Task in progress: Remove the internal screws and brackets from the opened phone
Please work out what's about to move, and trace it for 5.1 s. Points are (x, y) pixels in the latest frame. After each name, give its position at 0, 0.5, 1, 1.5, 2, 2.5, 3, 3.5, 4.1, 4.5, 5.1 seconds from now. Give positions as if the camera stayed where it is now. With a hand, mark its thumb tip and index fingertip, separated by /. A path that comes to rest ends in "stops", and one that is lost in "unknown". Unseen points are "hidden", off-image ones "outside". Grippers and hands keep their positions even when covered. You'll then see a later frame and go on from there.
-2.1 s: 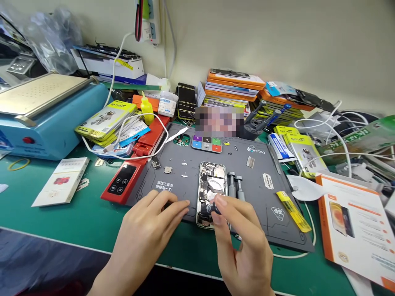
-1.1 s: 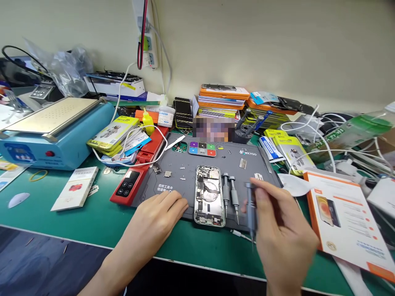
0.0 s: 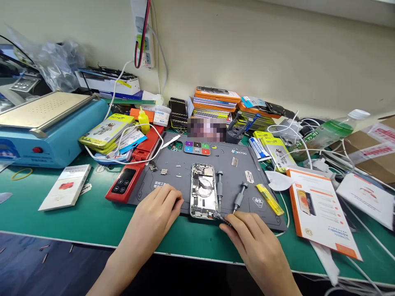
gray precision screwdriver: (239, 198) (234, 197) (226, 190) (229, 187) (232, 183) stops
gray precision screwdriver: (225, 220) hidden hidden hidden (231, 184) (230, 190) (229, 190) (230, 190) (231, 190) stops
left hand: (179, 198)/(180, 201) (174, 199)/(178, 204) (173, 199)/(176, 207) (180, 198)/(176, 210) (182, 200)/(179, 205) (179, 201)/(184, 207) (181, 199)/(171, 225) (181, 199)/(172, 225) (185, 202)/(180, 211) (187, 207)/(189, 211) (182, 204)/(181, 221)
right hand: (226, 221)/(224, 216) (237, 191)/(240, 186) (227, 183)/(224, 176) (218, 178)/(221, 185) (225, 188)/(227, 183) (224, 194)/(225, 186) (223, 195)/(224, 185) (224, 195)/(224, 184) stops

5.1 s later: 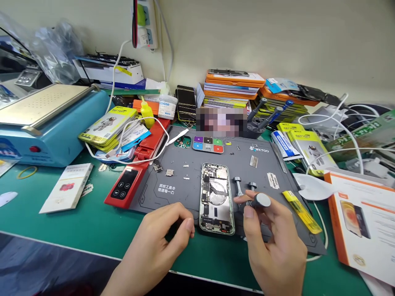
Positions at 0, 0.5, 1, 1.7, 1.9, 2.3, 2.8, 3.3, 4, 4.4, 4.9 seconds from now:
gray precision screwdriver: (257, 203) (254, 202) (254, 203) (253, 203) (258, 207) (258, 205) (258, 203) (251, 208) (232, 209) (229, 210) (229, 212)
left hand: (189, 216)/(188, 237) (186, 214)/(179, 238) (187, 214)/(180, 238) (188, 212)/(188, 226) (191, 214)/(193, 225) (192, 215)/(193, 227) (184, 213)/(175, 239) (193, 215)/(199, 222) (196, 222)/(207, 225) (195, 224)/(208, 233) (201, 235)/(211, 241)
right hand: (247, 207)/(246, 192) (245, 207)/(241, 196) (244, 205)/(241, 196) (246, 208)/(242, 199) (248, 209)/(241, 201) (248, 208)/(240, 201) (247, 207)/(251, 189) (267, 204)/(277, 178) (234, 206)/(251, 180) (233, 205)/(247, 180) (232, 206)/(243, 180)

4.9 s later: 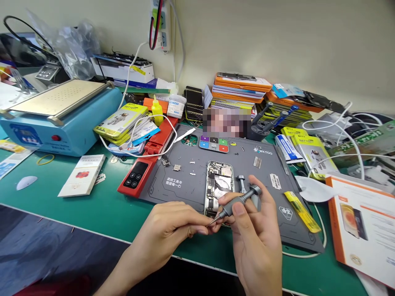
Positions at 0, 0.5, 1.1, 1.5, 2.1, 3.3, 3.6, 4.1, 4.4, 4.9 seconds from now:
gray precision screwdriver: (235, 205) (232, 206) (247, 221) (233, 213) (226, 216) (229, 218) (231, 220) (234, 219) stops
small silver metal bracket: (177, 167) (177, 167) (177, 167) (177, 167) (177, 167) (177, 167) (179, 178) (188, 198) stops
left hand: (208, 224)/(218, 229) (210, 228)/(218, 232) (193, 199)/(196, 206) (195, 202)/(196, 210) (195, 203)/(196, 211) (173, 170)/(178, 164) (178, 177)/(180, 174) (187, 198)/(184, 193) (187, 198)/(187, 193) (186, 199)/(187, 197)
right hand: (238, 198)/(249, 176) (239, 200)/(246, 176) (230, 214)/(260, 189) (222, 211)/(242, 186) (232, 220)/(243, 207) (236, 221)/(237, 204) (229, 223)/(236, 206) (229, 221)/(239, 204) (228, 221)/(242, 204) (229, 220)/(245, 200)

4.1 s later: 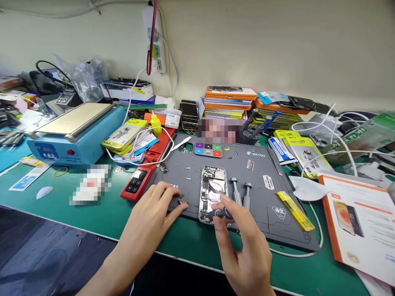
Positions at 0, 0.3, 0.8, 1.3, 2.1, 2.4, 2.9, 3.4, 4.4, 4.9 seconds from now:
gray precision screwdriver: (220, 214) (221, 212) (221, 212) (227, 213) (240, 216) (240, 216) (242, 219) (241, 219) (209, 214) (205, 215)
small silver metal bracket: (183, 201) (182, 199) (184, 200) (205, 202) (203, 204) (203, 204) (203, 200) (202, 203) (201, 199) (200, 198)
left hand: (182, 201)/(180, 196) (181, 199)/(183, 196) (182, 201)/(182, 199) (203, 203)/(205, 199) (200, 204)/(203, 201) (198, 207)/(200, 202) (190, 211)/(205, 204) stops
right hand: (218, 218)/(220, 198) (217, 218)/(223, 199) (218, 217)/(225, 195) (225, 216)/(239, 193) (239, 214)/(256, 191) (239, 213)/(252, 190) (247, 213)/(257, 190) (227, 206)/(230, 194) (211, 207)/(207, 199) (211, 209)/(206, 200)

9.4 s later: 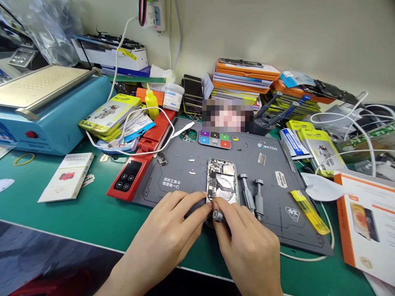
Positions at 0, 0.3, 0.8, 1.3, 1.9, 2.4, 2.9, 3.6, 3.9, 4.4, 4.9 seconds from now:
slim gray precision screwdriver: (248, 195) (248, 195) (248, 195) (248, 195) (248, 195) (248, 195) (248, 195) (248, 195) (248, 195) (260, 164) (193, 163)
gray precision screwdriver: (218, 215) (219, 216) (221, 217) (221, 216) (222, 216) (225, 216) (243, 231) (292, 200) (264, 188) stops
left hand: (201, 215)/(213, 205) (200, 215)/(214, 204) (200, 214)/(213, 203) (200, 214)/(214, 203) (200, 213)/(214, 204) (200, 214)/(213, 207) (198, 215)/(213, 208) (211, 229)/(214, 209) (208, 224)/(214, 209) (199, 213)/(200, 213) (194, 208)/(192, 221)
right hand: (221, 209)/(215, 202) (222, 208)/(215, 202) (223, 209)/(216, 203) (222, 208)/(215, 202) (224, 210)/(218, 203) (226, 212)/(219, 202) (238, 213)/(231, 201) (278, 194)/(275, 173) (268, 191)/(260, 180) (251, 178)/(255, 182) (190, 164)/(184, 165)

